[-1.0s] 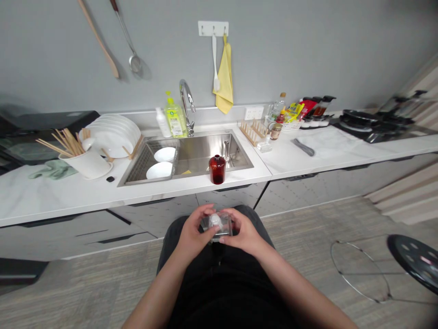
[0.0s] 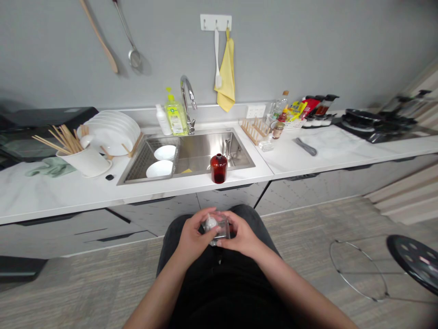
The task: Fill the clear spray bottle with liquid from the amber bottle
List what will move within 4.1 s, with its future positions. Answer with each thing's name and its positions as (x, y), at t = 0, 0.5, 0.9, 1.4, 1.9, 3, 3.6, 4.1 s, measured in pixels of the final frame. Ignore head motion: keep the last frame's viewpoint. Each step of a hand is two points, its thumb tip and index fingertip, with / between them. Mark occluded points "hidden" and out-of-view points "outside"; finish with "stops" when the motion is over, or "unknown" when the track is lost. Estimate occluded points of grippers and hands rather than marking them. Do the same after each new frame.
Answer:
white spray pump with tube: (211, 223) (210, 217) (209, 216) (212, 217) (213, 218) (211, 216) (211, 213) (207, 210)
left hand: (218, 226)/(216, 210) (216, 218)/(214, 209) (214, 218)/(213, 209) (216, 219)/(219, 211) (217, 219)/(220, 211) (214, 218)/(217, 210) (215, 215)/(216, 207) (209, 208)/(207, 201)

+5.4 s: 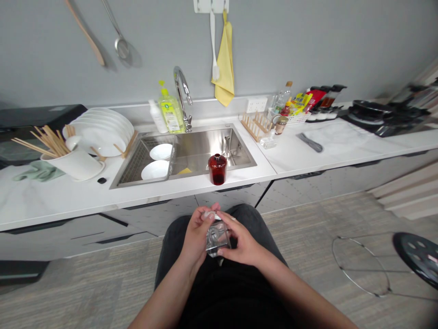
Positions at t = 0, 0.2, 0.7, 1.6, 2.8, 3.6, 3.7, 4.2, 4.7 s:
clear square spray bottle: (218, 239) (218, 238) (217, 238) (224, 224) (231, 221) (200, 230) (195, 229) (173, 203) (172, 139)
white spray pump with tube: (211, 215) (212, 215) (174, 210) (72, 203) (84, 189) stops
amber bottle: (218, 169) (218, 169) (218, 169) (218, 169) (218, 169) (218, 169) (218, 169) (218, 169) (209, 132)
left hand: (214, 214)/(209, 214) (214, 213)/(209, 214) (169, 202)/(165, 207) (74, 199)/(63, 203) (146, 211)/(133, 207) (208, 245)/(196, 219) (201, 241)/(189, 218) (180, 212)/(167, 194) (174, 145)/(166, 132)
right hand: (217, 254)/(216, 213) (218, 255)/(217, 213) (219, 253)/(217, 215) (225, 236)/(226, 204) (231, 234)/(233, 204) (212, 238)/(215, 198) (220, 212)/(226, 184) (210, 178)/(220, 156) (203, 143)/(206, 125)

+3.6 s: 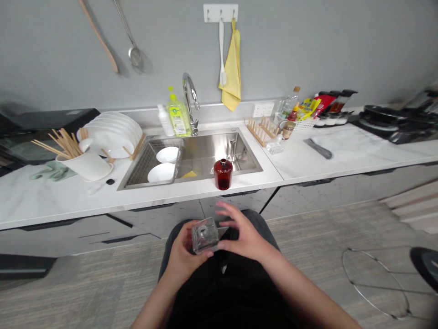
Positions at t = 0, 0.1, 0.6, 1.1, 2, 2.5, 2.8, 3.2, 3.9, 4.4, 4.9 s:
clear square spray bottle: (205, 236) (199, 234) (179, 207) (179, 144) (187, 134) (192, 136) stops
amber bottle: (223, 175) (223, 175) (223, 173) (215, 137) (209, 141) (210, 140) (210, 141) (210, 143) stops
left hand: (213, 252)/(201, 225) (206, 247)/(193, 223) (185, 217)/(172, 198) (181, 149)/(174, 137) (189, 137)/(186, 130) (193, 139)/(191, 131) (195, 141)/(191, 134) stops
right hand: (217, 245)/(220, 204) (225, 219)/(232, 190) (216, 183)/(226, 161) (210, 148)/(213, 130) (205, 150)/(207, 137) (207, 150)/(207, 136) (207, 151)/(207, 137) (208, 153)/(207, 138) (209, 154)/(206, 140) stops

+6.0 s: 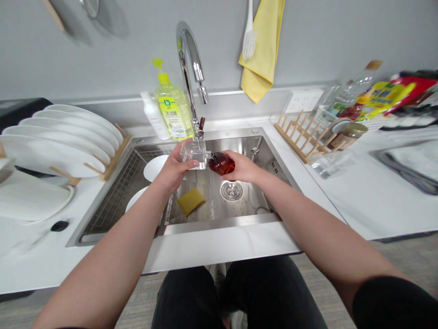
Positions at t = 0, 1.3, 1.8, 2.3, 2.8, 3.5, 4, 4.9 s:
left hand: (200, 163)/(193, 140) (201, 164)/(193, 139) (201, 165)/(193, 140) (201, 166)/(193, 140) (202, 167)/(194, 142) (202, 167)/(194, 141) (202, 167)/(191, 145) (201, 166)/(184, 149)

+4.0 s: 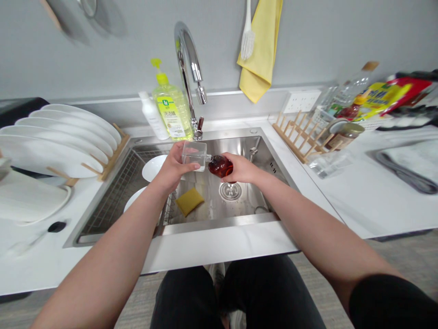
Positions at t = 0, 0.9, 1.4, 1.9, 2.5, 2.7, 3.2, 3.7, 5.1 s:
left hand: (201, 167)/(190, 145) (199, 166)/(182, 149) (199, 165)/(182, 148) (200, 165)/(182, 148) (200, 166)/(182, 149) (200, 166)/(182, 149) (201, 168)/(182, 149) (201, 167)/(183, 149) (200, 168)/(180, 147)

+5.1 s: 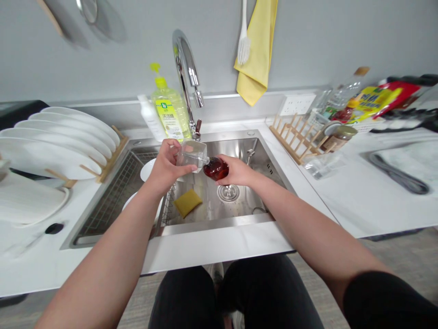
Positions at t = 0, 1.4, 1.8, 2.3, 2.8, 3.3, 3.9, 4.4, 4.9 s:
clear square spray bottle: (193, 155) (197, 144) (202, 140) (206, 136) (210, 130) (217, 123) (220, 119) (224, 117) (220, 120)
amber bottle: (216, 168) (217, 167) (218, 166) (218, 167) (219, 164) (221, 162) stops
left hand: (197, 170)/(177, 149) (200, 161)/(177, 129) (206, 160)/(181, 124) (211, 158)/(187, 117) (213, 155)/(192, 109) (218, 151)/(199, 104) (218, 150)/(208, 97) (221, 150)/(211, 96) (217, 151)/(215, 97)
right hand: (216, 185)/(211, 164) (212, 186)/(209, 158) (212, 185)/(210, 156) (212, 184)/(211, 152) (213, 182)/(213, 149) (214, 180)/(215, 149) (215, 178)/(217, 146) stops

